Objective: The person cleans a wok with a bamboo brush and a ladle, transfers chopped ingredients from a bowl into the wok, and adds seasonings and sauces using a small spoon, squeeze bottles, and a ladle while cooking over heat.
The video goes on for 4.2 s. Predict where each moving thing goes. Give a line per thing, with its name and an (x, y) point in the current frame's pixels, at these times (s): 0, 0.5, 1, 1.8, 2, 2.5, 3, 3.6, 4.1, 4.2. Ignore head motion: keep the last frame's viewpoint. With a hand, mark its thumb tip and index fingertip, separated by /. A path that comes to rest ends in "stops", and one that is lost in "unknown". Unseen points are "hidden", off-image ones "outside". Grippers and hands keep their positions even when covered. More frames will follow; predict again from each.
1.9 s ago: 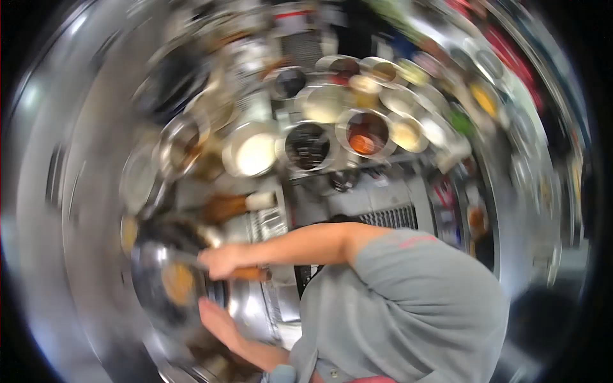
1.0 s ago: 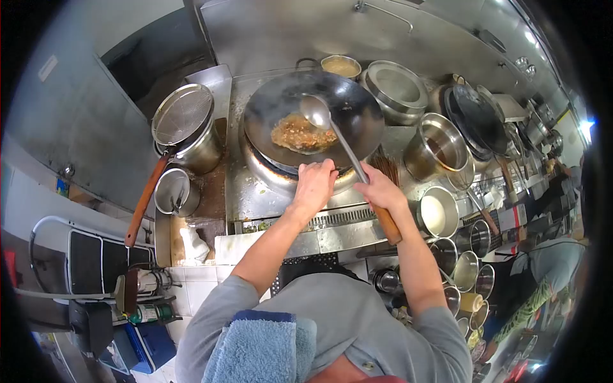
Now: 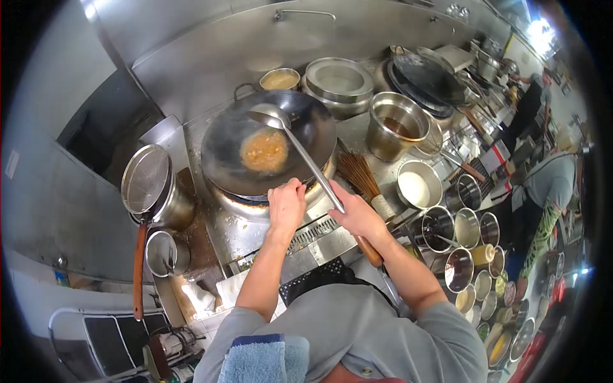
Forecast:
steel ladle with wooden handle: (313, 168) (306, 162) (307, 155) (338, 170) (357, 178) (496, 238) (486, 237) (496, 239) stops
metal sauce spoon: (444, 239) (444, 239) (444, 239) (444, 239) (444, 239) (444, 239) (437, 236) (427, 232) stops
left hand: (304, 186)/(300, 190) (301, 187)/(299, 188) (300, 189)/(297, 185) (296, 185)/(290, 191) (305, 196)/(300, 189) (442, 257)/(442, 254) (461, 247)/(459, 244) (435, 239)/(426, 246) (428, 234)/(423, 231) (429, 233)/(423, 229)
right hand: (331, 213)/(330, 180) (319, 192)/(312, 178) (316, 181)/(310, 166) (347, 209)/(339, 187) (365, 212)/(357, 196) (489, 263)/(491, 248) (481, 256)/(482, 247) (494, 260)/(491, 249) (497, 264)/(494, 253) (497, 264)/(494, 253)

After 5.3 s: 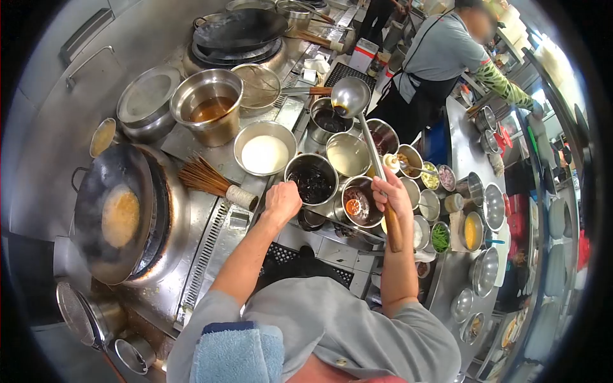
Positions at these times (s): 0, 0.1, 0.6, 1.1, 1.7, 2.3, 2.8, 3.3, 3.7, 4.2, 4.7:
large black wok: (113, 213) (113, 213) (113, 213) (113, 213) (113, 213) (113, 213) (113, 213) (113, 213) (111, 214) (117, 224) (117, 225)
steel ladle with wooden handle: (374, 153) (374, 152) (395, 178) (399, 206) (399, 211) (382, 198) (149, 215) (138, 229) (141, 217) (144, 207) (147, 224)
left hand: (292, 194)/(291, 194) (293, 194)/(291, 195) (303, 192)/(302, 201) (292, 197)/(288, 203) (289, 203)/(285, 206) (310, 200)/(302, 203) (254, 293)/(250, 287) (159, 282)/(152, 279) (142, 248)/(146, 254) (152, 252)/(157, 261) (147, 254)/(152, 262)
right hand: (377, 178)/(373, 167) (377, 177)/(373, 166) (417, 198)/(403, 188) (420, 226)/(400, 214) (417, 231)/(398, 217) (403, 221)/(384, 204) (166, 227)/(161, 219) (161, 239)/(148, 226) (162, 229)/(148, 216) (161, 223)/(154, 214) (162, 241)/(150, 225)

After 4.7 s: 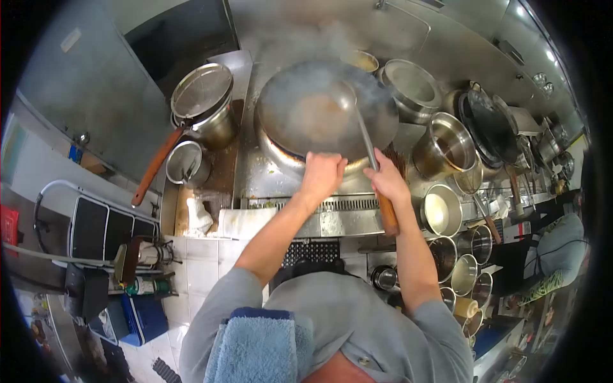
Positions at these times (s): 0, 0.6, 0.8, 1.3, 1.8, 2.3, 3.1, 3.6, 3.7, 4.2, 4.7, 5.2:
steel ladle with wooden handle: (369, 148) (366, 156) (370, 153) (371, 142) (338, 174) (330, 293) (382, 347) (386, 344) (389, 346) (389, 355) stops
left hand: (345, 158)/(337, 164) (341, 157)/(334, 161) (341, 159)/(334, 163) (343, 150)/(334, 155) (345, 159)/(359, 155) (323, 300)/(329, 297) (360, 364)/(360, 358) (366, 360)/(366, 354) (369, 362)/(369, 356) (369, 370)/(368, 364) (362, 371)/(361, 364) (366, 373)/(364, 367)
right hand: (364, 169)/(365, 150) (367, 181)/(365, 160) (370, 181)/(372, 157) (374, 167)/(378, 144) (409, 241)/(400, 218) (427, 372)/(427, 370) (450, 356)/(449, 353) (453, 360)/(450, 355) (457, 367)/(455, 361) (452, 355)/(448, 351) (452, 358)/(449, 354) (452, 363)/(449, 358)

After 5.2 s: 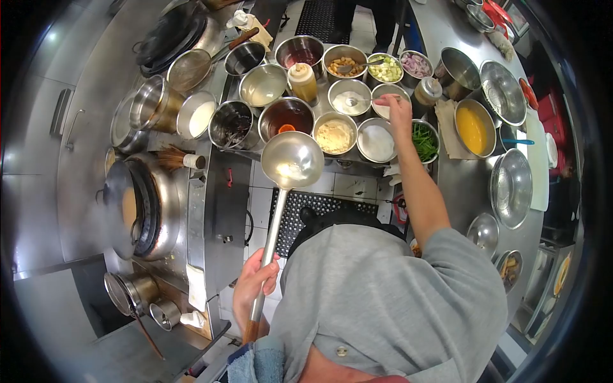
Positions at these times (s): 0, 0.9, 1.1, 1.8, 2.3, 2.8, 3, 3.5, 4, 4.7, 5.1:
steel ladle with wooden handle: (274, 230) (247, 245) (244, 242) (262, 237) (267, 243) (269, 240) (276, 232) (280, 231) (279, 214) (310, 193) (253, 226)
small steel seasoning spoon: (367, 101) (349, 140) (348, 137) (353, 139) (350, 135) (354, 136) (370, 126) (406, 107) (397, 105) (424, 107) hidden
left hand: (277, 263)/(278, 258) (244, 268)/(248, 264) (241, 265)/(244, 260) (260, 261)/(263, 257) (267, 267)/(269, 264) (270, 263)/(272, 259) (276, 256)/(278, 253) (272, 269)/(274, 262) (267, 254)/(269, 248) (307, 215)/(309, 212) (249, 254)/(253, 249)
right hand: (389, 95)/(382, 98) (365, 132)/(360, 134) (374, 134)/(367, 135) (387, 133)/(377, 132) (366, 129)/(361, 131) (389, 129)/(379, 130) (399, 125)/(391, 124) (419, 103)/(413, 105) (412, 102)/(407, 105) (443, 103)/(434, 101) (379, 92)/(394, 77)

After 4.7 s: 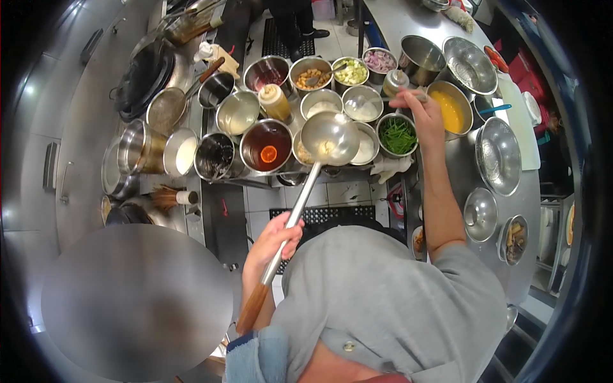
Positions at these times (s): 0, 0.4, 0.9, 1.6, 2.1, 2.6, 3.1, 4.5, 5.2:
steel ladle with wooden handle: (298, 208) (250, 249) (141, 325) (139, 295) (133, 285) (130, 292) (136, 299) (137, 296) (126, 290)
small steel seasoning spoon: (391, 101) hidden hidden hidden hidden hidden hidden hidden (360, 103)
squeeze bottle of amber liquid: (275, 103) (275, 103) (268, 97) (151, 129) (118, 198) (109, 224) (111, 227) (214, 110) (269, 100)
left hand: (300, 229)/(301, 226) (252, 276)/(255, 270) (148, 335)/(147, 325) (138, 289)/(139, 291) (131, 278)/(133, 278) (128, 285)/(130, 288) (132, 291)/(135, 296) (134, 284)/(135, 287) (131, 283)/(132, 285)
right hand: (408, 92)/(400, 93) (345, 97)/(357, 79) (253, 112)/(260, 91) (141, 140)/(135, 112) (112, 213)/(102, 197) (115, 241)/(107, 238) (117, 243)/(109, 241) (196, 121)/(205, 83) (351, 80)/(374, 63)

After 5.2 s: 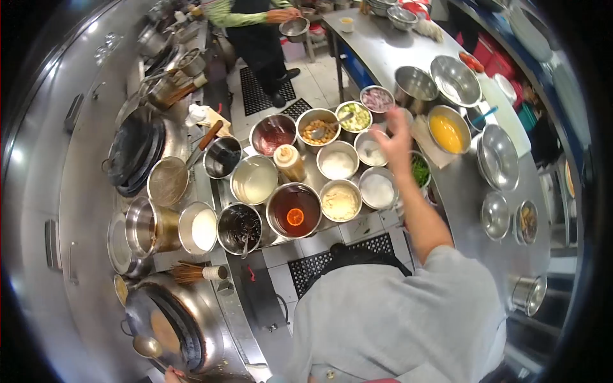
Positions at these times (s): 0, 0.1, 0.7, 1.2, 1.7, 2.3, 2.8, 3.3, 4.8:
steel ladle with wooden handle: (168, 372) (166, 370) outside outside outside (182, 378) (170, 365) (175, 324) (156, 340)
squeeze bottle of dark sauce: hidden (399, 124) (368, 65) (152, 309) (145, 319) (243, 224) (397, 102) hidden hidden
left hand: (171, 363)/(174, 366) (171, 362)/(174, 365) (173, 378)/(176, 380) outside/(186, 382) (186, 382)/(187, 382) (177, 368)/(181, 375) (160, 358)/(165, 359) (174, 324)/(168, 317) (179, 350)/(186, 353)
right hand: (370, 133)/(387, 111) (401, 127)/(419, 109) (365, 80)/(370, 25) (156, 323)/(129, 309) (149, 332)/(128, 324) (237, 238)/(236, 185) (387, 104)/(407, 82) (270, 190)/(260, 166) (162, 339)/(164, 337)

